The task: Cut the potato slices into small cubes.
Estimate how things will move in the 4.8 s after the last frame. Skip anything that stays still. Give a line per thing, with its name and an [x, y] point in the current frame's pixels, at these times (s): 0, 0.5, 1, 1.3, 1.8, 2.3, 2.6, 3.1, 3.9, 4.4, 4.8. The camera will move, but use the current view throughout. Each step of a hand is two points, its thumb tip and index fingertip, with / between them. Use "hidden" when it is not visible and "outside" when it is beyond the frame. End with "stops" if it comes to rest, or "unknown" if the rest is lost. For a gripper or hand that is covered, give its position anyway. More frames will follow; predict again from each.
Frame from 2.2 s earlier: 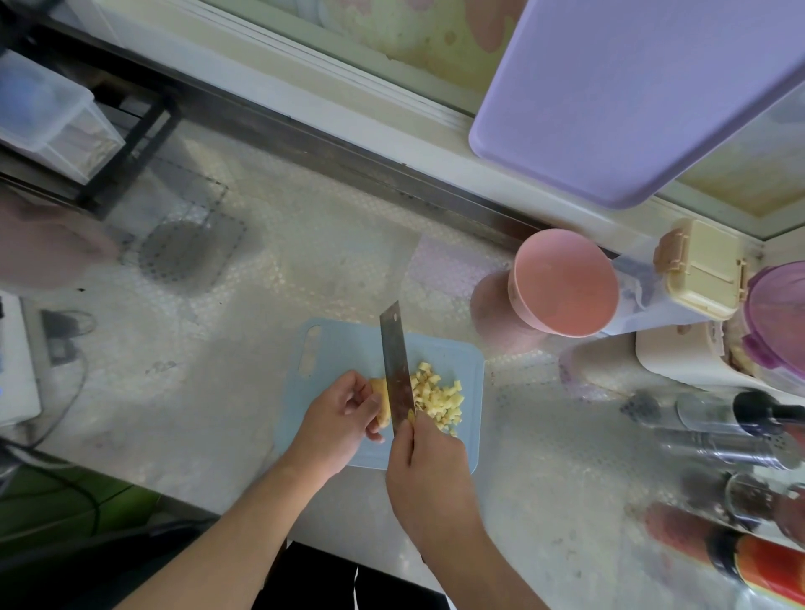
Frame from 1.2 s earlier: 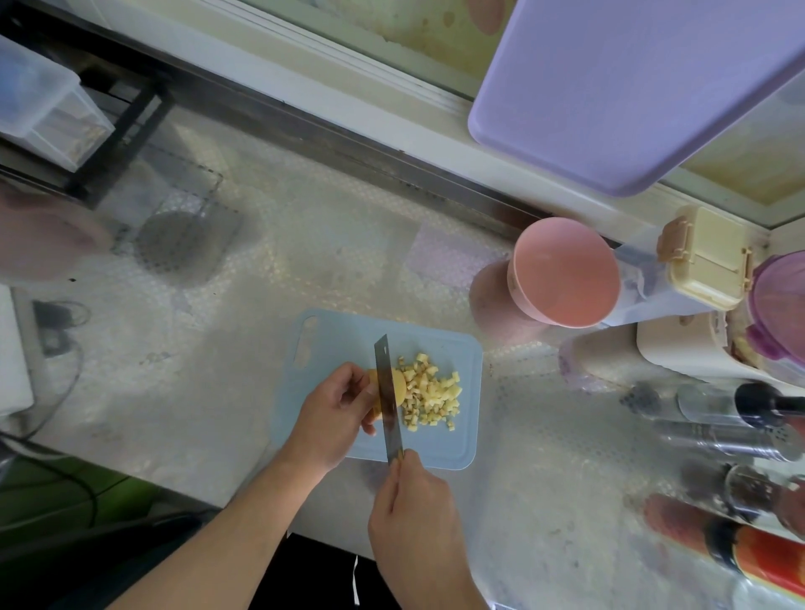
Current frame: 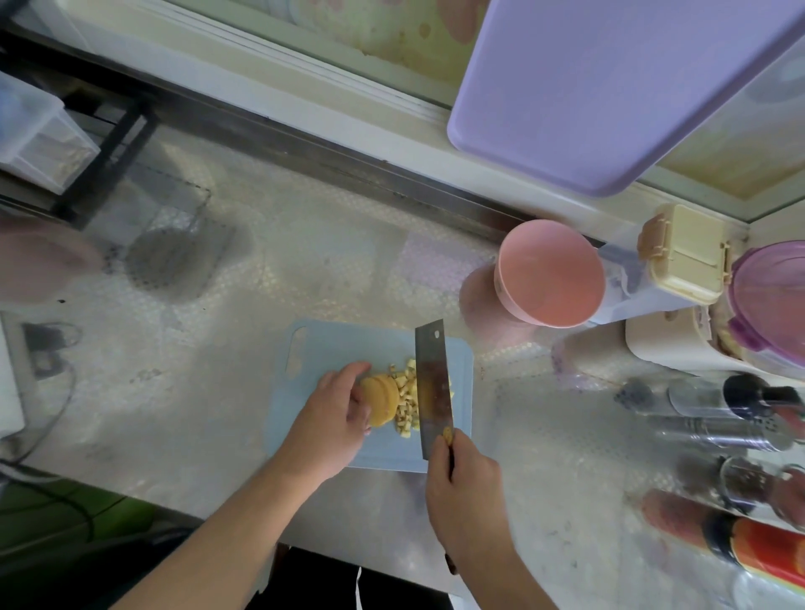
steel kitchen knife: [435, 405] [435, 406] [383, 402] [371, 405] [370, 402] [366, 400] [371, 402] [372, 404] [370, 402] [399, 404] [403, 407]
stack of potato slices: [377, 400] [375, 414] [332, 391] [333, 400] [339, 399] [340, 395] [337, 395] [331, 396] [329, 392] [373, 400] [374, 405]
left hand: [367, 401]/[369, 364] [387, 419]/[374, 400] [334, 415]/[323, 394] [351, 424]/[322, 392] [356, 409]/[339, 375] [352, 407]/[337, 380] [347, 406]/[333, 380] [343, 405]/[326, 385] [338, 400]/[324, 373] [390, 408]/[374, 380] [373, 416]/[372, 389]
right hand: [443, 443]/[449, 474] [443, 441]/[449, 475] [397, 440]/[405, 472] [384, 445]/[385, 472] [382, 441]/[382, 469] [375, 440]/[377, 468] [382, 442]/[385, 472] [382, 444]/[385, 475] [381, 442]/[384, 472] [412, 444]/[415, 476] [412, 445]/[416, 477]

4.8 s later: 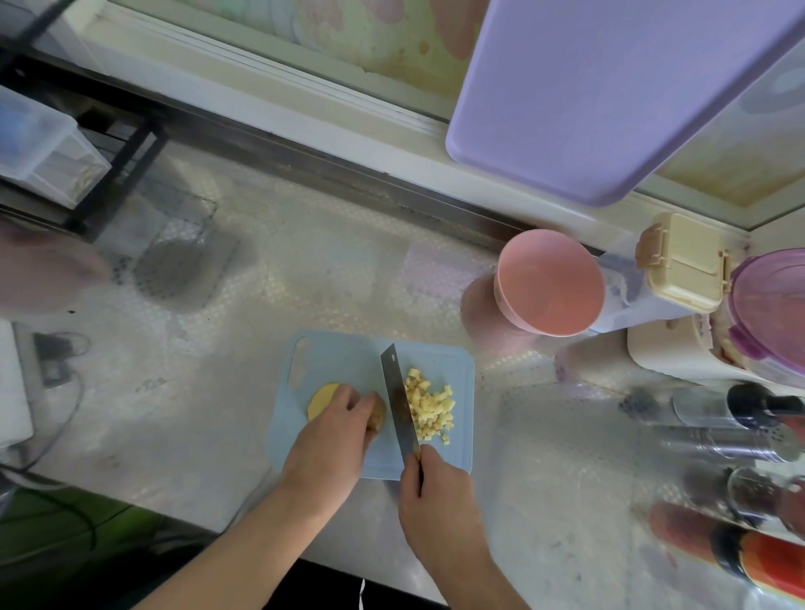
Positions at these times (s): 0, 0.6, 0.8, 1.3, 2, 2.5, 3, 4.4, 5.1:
steel kitchen knife: [402, 416] [402, 417] [401, 422] [401, 423] [405, 426] [391, 417] [390, 415] [382, 410] [382, 418]
left hand: [374, 425]/[373, 398] [379, 419]/[378, 409] [376, 419]/[378, 412] [374, 421]/[374, 418] [376, 424]/[373, 420] [375, 422]/[371, 425] stops
right hand: [411, 455]/[415, 486] [410, 455]/[414, 495] [411, 461]/[417, 501] [411, 461]/[410, 499] [412, 469]/[419, 506] [396, 465]/[394, 488] [394, 465]/[396, 497] [384, 462]/[381, 483] [382, 467]/[381, 497]

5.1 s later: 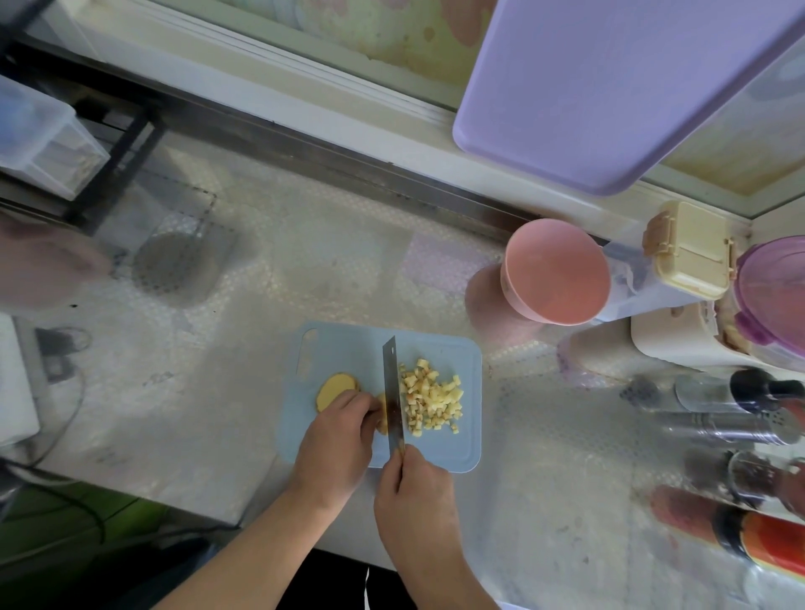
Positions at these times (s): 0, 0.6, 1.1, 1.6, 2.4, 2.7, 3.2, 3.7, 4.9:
steel kitchen knife: [394, 407] [389, 407] [396, 398] [387, 406] [389, 413] [426, 422] [446, 419] [417, 417] [400, 399]
left hand: [372, 410]/[377, 419] [372, 412]/[376, 419] [371, 415]/[375, 419] [370, 413]/[375, 418] [373, 410]/[377, 416] [391, 417]/[377, 405] [392, 421]/[395, 400] [377, 429]/[384, 414] [373, 436]/[382, 421]
right hand: [395, 456]/[396, 485] [393, 461]/[390, 483] [396, 444]/[395, 468] [391, 454]/[389, 477] [392, 462]/[390, 487] [425, 462]/[427, 498] [449, 460]/[458, 499] [429, 461]/[441, 497] [413, 450]/[416, 477]

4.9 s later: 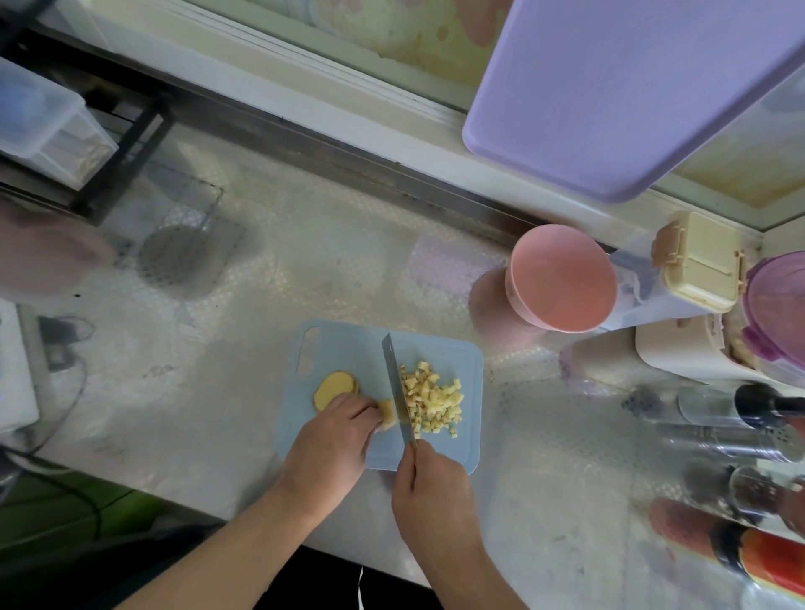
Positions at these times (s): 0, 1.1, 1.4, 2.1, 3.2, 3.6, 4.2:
steel kitchen knife: [400, 401] [395, 392] [393, 411] [388, 411] [380, 413] [384, 404] [376, 412]
left hand: [372, 437]/[380, 422] [374, 428]/[379, 422] [370, 430]/[376, 423] [367, 428]/[372, 426] [359, 431]/[368, 429] [362, 429]/[367, 427] [357, 433]/[361, 431]
right hand: [411, 453]/[413, 480] [402, 439]/[400, 465] [400, 455]/[403, 490] [395, 460]/[398, 491] [389, 464]/[387, 485] [390, 449]/[387, 476] [382, 462]/[378, 477]

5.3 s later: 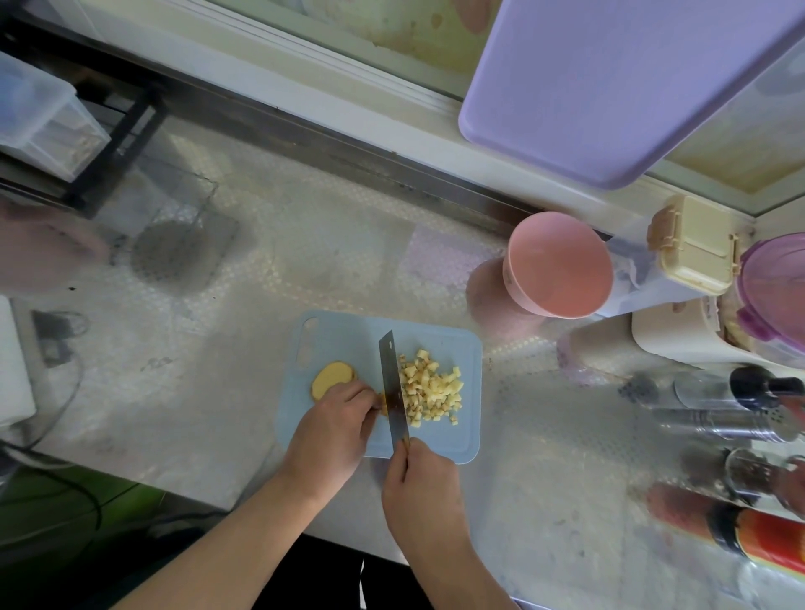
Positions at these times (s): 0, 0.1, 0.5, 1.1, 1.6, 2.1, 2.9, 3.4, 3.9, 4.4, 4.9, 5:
steel kitchen knife: [395, 401] [395, 399] [395, 402] [390, 401] [390, 403] [386, 403] [416, 429] [418, 434] [434, 447] [448, 447] [441, 428] [448, 419]
left hand: [373, 411]/[377, 411] [373, 411]/[375, 411] [374, 411]/[375, 409] [376, 411]/[377, 411] [371, 413]/[373, 415] [372, 414]/[375, 413] [416, 395]/[419, 402] [435, 411]/[434, 403] [454, 409]/[440, 395] [440, 382]/[447, 376] [421, 358]/[435, 357] [361, 330]/[376, 327]
right hand: [401, 442]/[399, 474] [400, 440]/[399, 474] [400, 441]/[397, 472] [395, 451]/[392, 472] [396, 446]/[395, 476] [392, 453]/[389, 471] [420, 461]/[429, 461] [431, 459]/[440, 446] [447, 463]/[447, 431] [468, 475]/[466, 441] [465, 460]/[474, 440] [471, 457]/[491, 452]

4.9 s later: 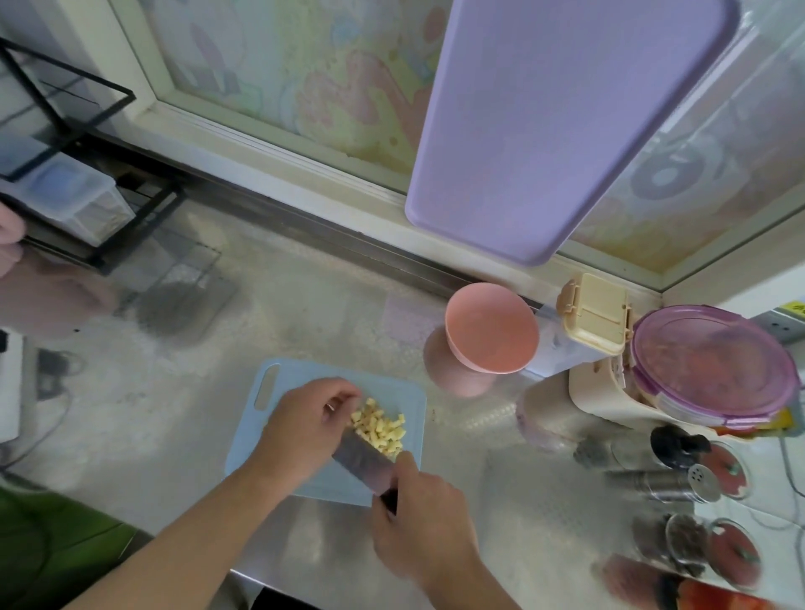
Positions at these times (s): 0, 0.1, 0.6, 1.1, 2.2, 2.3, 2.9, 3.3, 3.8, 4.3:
steel kitchen knife: [361, 460] [368, 452] [360, 428] [332, 427] [320, 425] [320, 423] [316, 426] [314, 425] stops
round yellow potato slice: [286, 423] [287, 423] [291, 424] [294, 429] [305, 440] stops
left hand: [352, 398]/[363, 397] [301, 370]/[314, 368] [294, 437]/[292, 408] [304, 429]/[291, 408] [301, 441]/[302, 413] [301, 442]/[303, 416] [300, 438]/[303, 416] [299, 440]/[303, 418] stops
right hand: [378, 491]/[391, 474] [384, 488]/[403, 485] [374, 482]/[388, 492] [341, 470]/[351, 481] [327, 466]/[326, 490] [329, 462]/[328, 490] [320, 468]/[317, 497] [315, 468]/[311, 490] [317, 467]/[311, 478] [315, 460]/[308, 444]

